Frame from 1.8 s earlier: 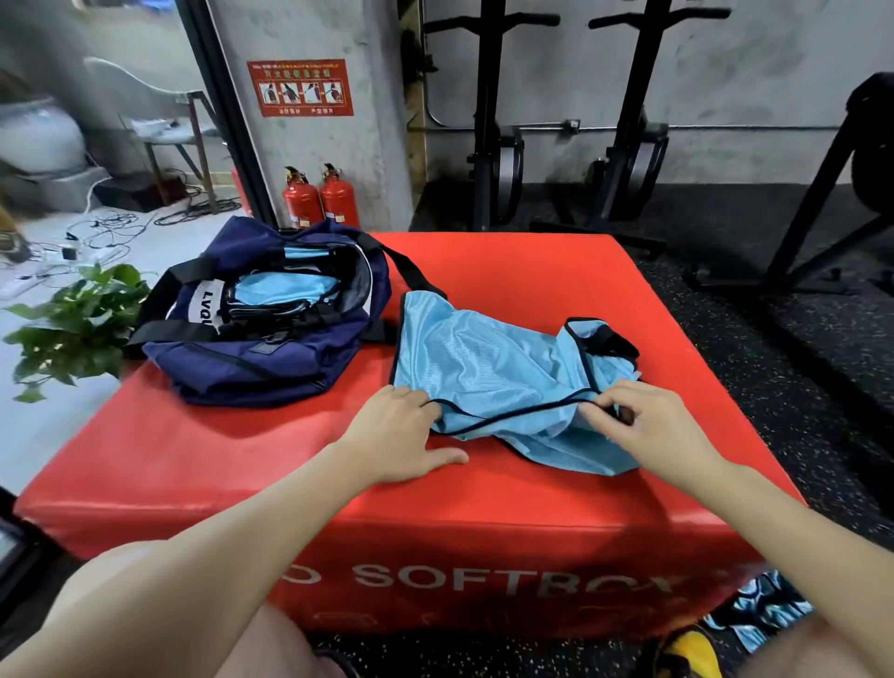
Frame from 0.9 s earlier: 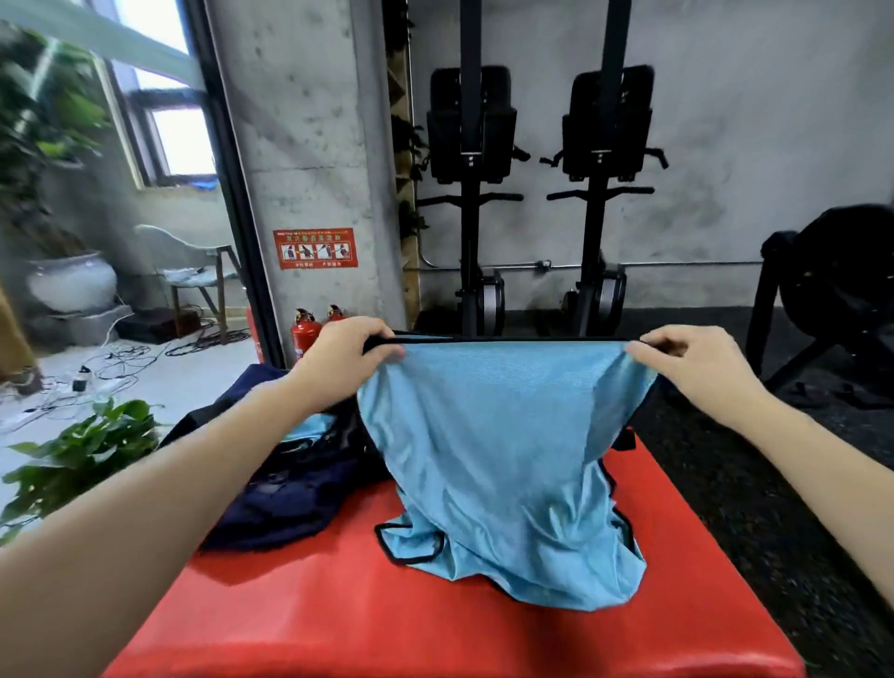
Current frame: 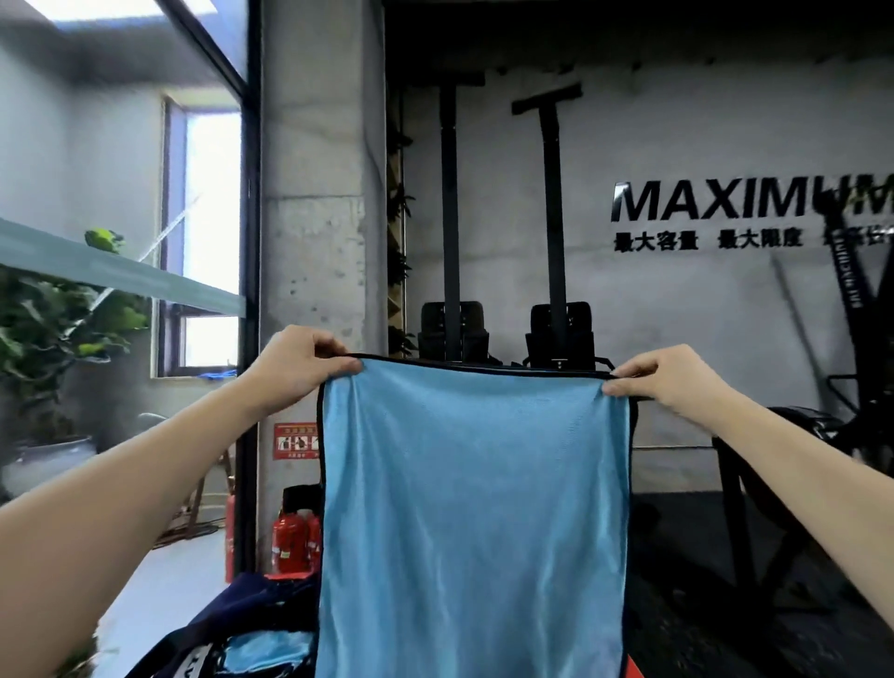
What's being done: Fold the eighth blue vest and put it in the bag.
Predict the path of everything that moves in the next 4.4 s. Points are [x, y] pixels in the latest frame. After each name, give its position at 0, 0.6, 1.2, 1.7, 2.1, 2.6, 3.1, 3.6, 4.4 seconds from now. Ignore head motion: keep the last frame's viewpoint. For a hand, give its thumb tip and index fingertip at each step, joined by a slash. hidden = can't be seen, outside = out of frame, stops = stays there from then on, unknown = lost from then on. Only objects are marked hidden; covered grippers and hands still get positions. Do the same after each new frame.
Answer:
light blue vest with black trim: [475, 538] [486, 522] [491, 517] [474, 425] [499, 587] outside outside outside outside
left hand: [363, 365]/[354, 365] [335, 336]/[345, 337] [380, 390]/[398, 386] [368, 347]/[391, 343] [354, 570]/[389, 565] outside outside [533, 675]/[545, 661] outside/[553, 669]
right hand: [602, 393]/[610, 383] [632, 364]/[648, 354] [595, 385]/[577, 392] [573, 362]/[565, 348] [637, 594]/[621, 586] outside outside [573, 657]/[575, 648] [597, 650]/[597, 646]

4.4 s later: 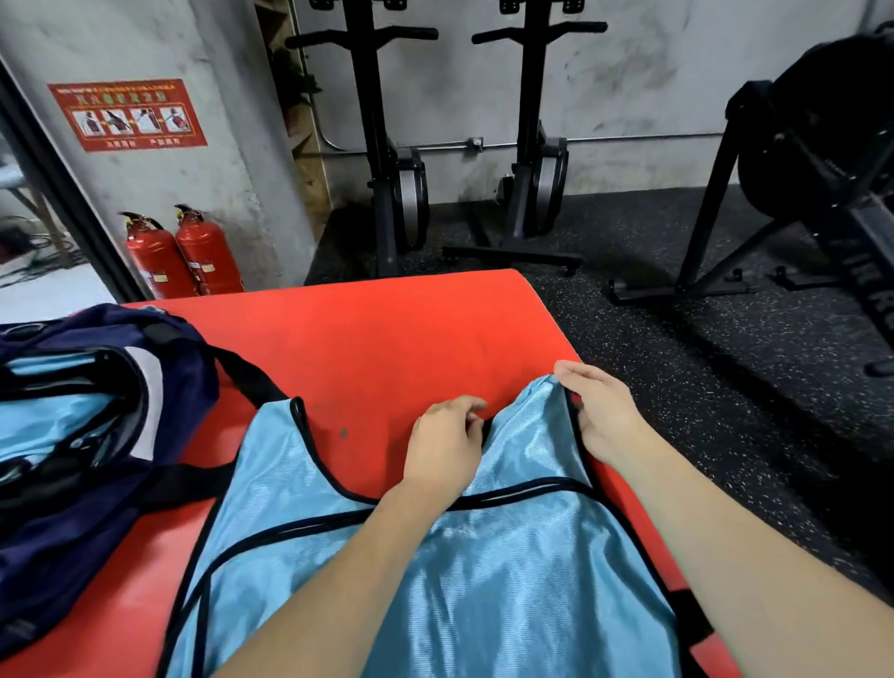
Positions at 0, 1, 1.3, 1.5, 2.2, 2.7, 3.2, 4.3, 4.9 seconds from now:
light blue vest with black trim: [468, 559] [464, 539] [467, 543] [461, 548] [432, 620] [436, 627] [433, 547] [397, 536] [396, 538]
left hand: [473, 420]/[487, 401] [487, 396]/[499, 376] [466, 386]/[472, 373] [452, 378]/[468, 365] [309, 552]/[313, 489] [243, 591]/[219, 582] [256, 459]/[238, 430] [239, 456]/[226, 419] [240, 458]/[249, 413]
right hand: [552, 375]/[552, 369] [546, 385]/[549, 370] [555, 391]/[544, 377] [536, 390]/[536, 375] [499, 505]/[505, 451] [574, 516]/[580, 489] [548, 426]/[557, 410] [353, 433]/[363, 402] [321, 419]/[351, 384]

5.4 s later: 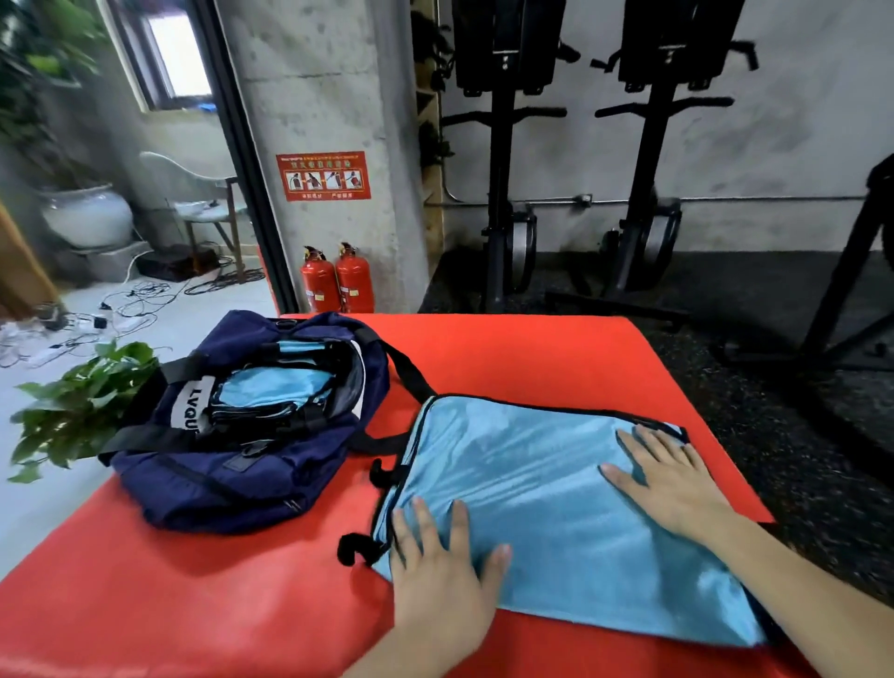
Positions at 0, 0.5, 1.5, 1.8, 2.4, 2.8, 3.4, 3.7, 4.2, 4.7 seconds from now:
light blue vest with black trim: [552, 506] [610, 527] [598, 525] [604, 538] [606, 590] [619, 616] [627, 644] outside [605, 565] [595, 541]
left hand: [509, 550]/[460, 507] [515, 470]/[505, 425] [555, 493]/[540, 448] [575, 649]/[551, 562] outside outside outside outside [504, 464]/[502, 451] [492, 446]/[491, 433]
right hand: [610, 465]/[624, 428] [691, 555]/[752, 538] [636, 589]/[670, 528] [675, 668]/[672, 573] outside outside outside outside [697, 511]/[704, 513] [674, 477]/[716, 500]

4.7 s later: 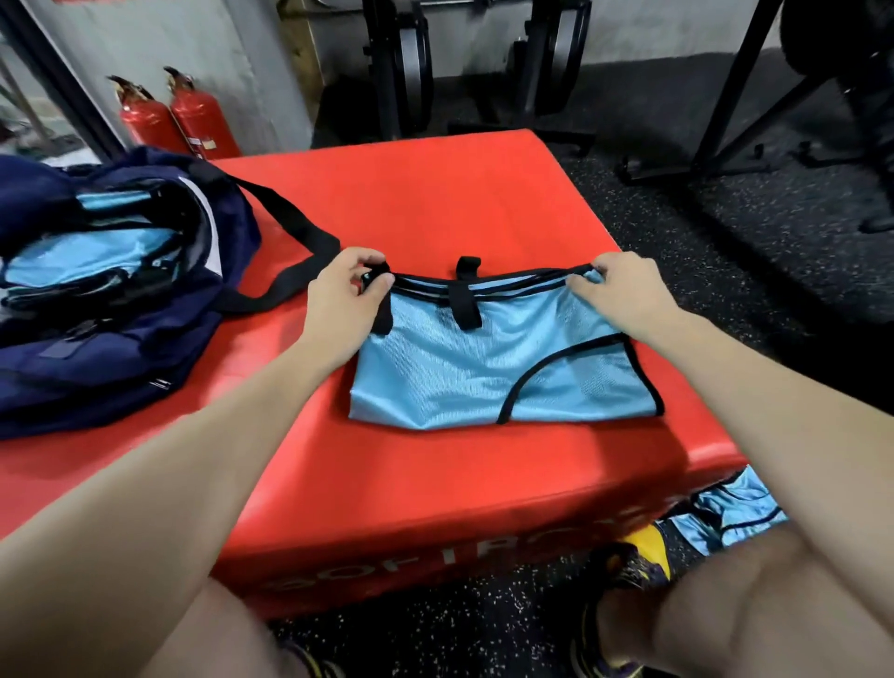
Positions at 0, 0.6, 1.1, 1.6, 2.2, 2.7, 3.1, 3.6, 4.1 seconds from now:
light blue vest with black trim: [500, 350] [494, 354] [509, 346] [500, 342] [498, 352] [505, 351] [488, 345] [465, 397] [469, 398]
left hand: [387, 277]/[383, 264] [494, 418]/[473, 374] [445, 368]/[447, 326] [470, 348]/[441, 312] [452, 344]/[451, 319] [567, 484]/[553, 454] [513, 430]/[511, 417] [395, 513]/[407, 468] [436, 412]/[430, 387]
right hand: [572, 276]/[609, 289] [552, 435]/[558, 403] [552, 431]/[562, 432] [553, 443]/[563, 432] [553, 423]/[539, 418] [649, 404]/[602, 377] [604, 429]/[593, 393] [503, 444]/[522, 430] [509, 338]/[543, 324]

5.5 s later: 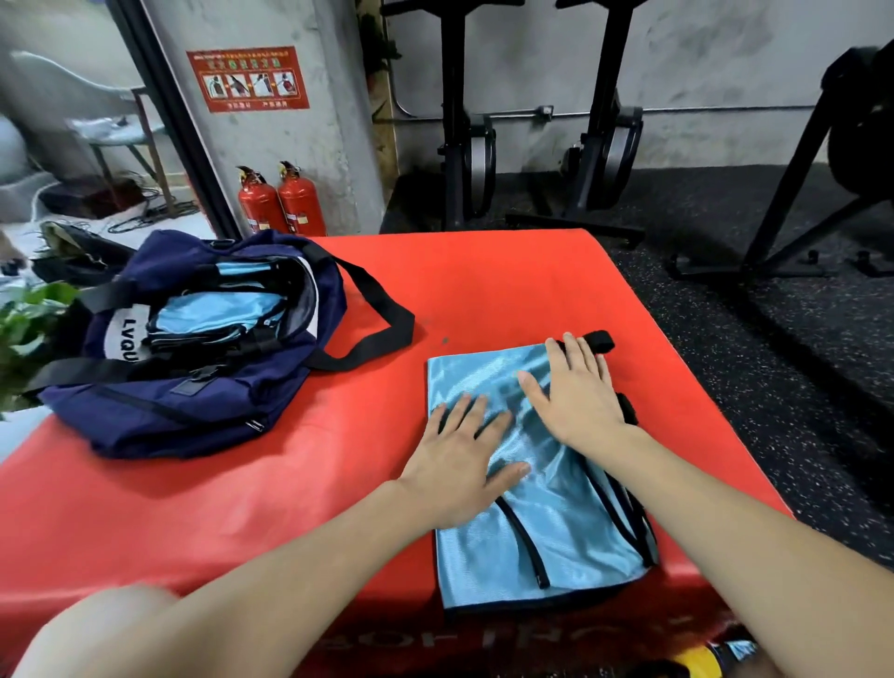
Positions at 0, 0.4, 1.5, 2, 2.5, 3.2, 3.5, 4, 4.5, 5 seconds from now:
light blue vest with black trim: [531, 468] [519, 468] [532, 454] [521, 427] [524, 423] [510, 416] [524, 436] [527, 434] [531, 419] [544, 448]
left hand: [523, 463]/[505, 407] [504, 564]/[503, 490] [441, 419]/[421, 454] [421, 387]/[413, 403] [507, 442]/[513, 414] [447, 424]/[447, 416] [491, 507]/[487, 488] [507, 541]/[491, 492] [491, 464]/[493, 449] [507, 419]/[492, 418]
right hand: [526, 371]/[554, 337] [542, 540]/[531, 482] [579, 410]/[590, 417] [532, 377]/[534, 370] [553, 365]/[549, 337] [525, 440]/[537, 413] [552, 448]/[554, 414] [536, 525]/[535, 514] [570, 505]/[565, 460] [588, 435]/[581, 432]

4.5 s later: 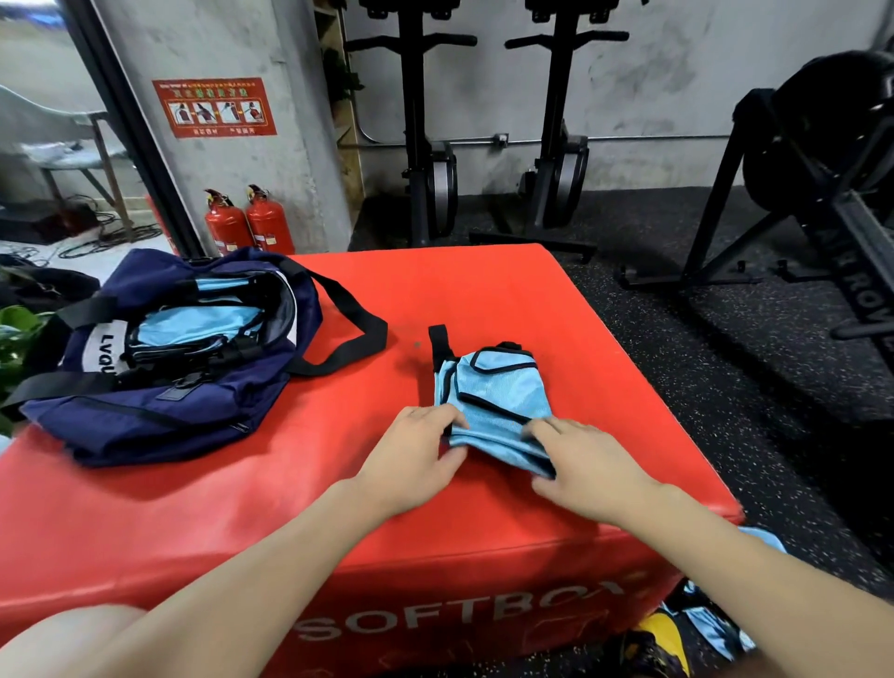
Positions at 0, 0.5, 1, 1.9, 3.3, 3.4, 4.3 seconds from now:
light blue vest with black trim: [496, 405] [507, 421] [503, 414] [491, 395] [158, 331] [127, 309] [178, 307]
left hand: [462, 445]/[463, 433] [474, 404]/[461, 404] [456, 407]/[483, 401] [477, 422]/[475, 402] [151, 360]/[119, 327] [115, 340]/[89, 300] [156, 323]/[163, 320]
right hand: [532, 478]/[527, 441] [545, 414]/[539, 413] [512, 394]/[520, 379] [512, 386]/[511, 384] [265, 345]/[252, 337] [228, 320]/[221, 312] [221, 319]/[237, 311]

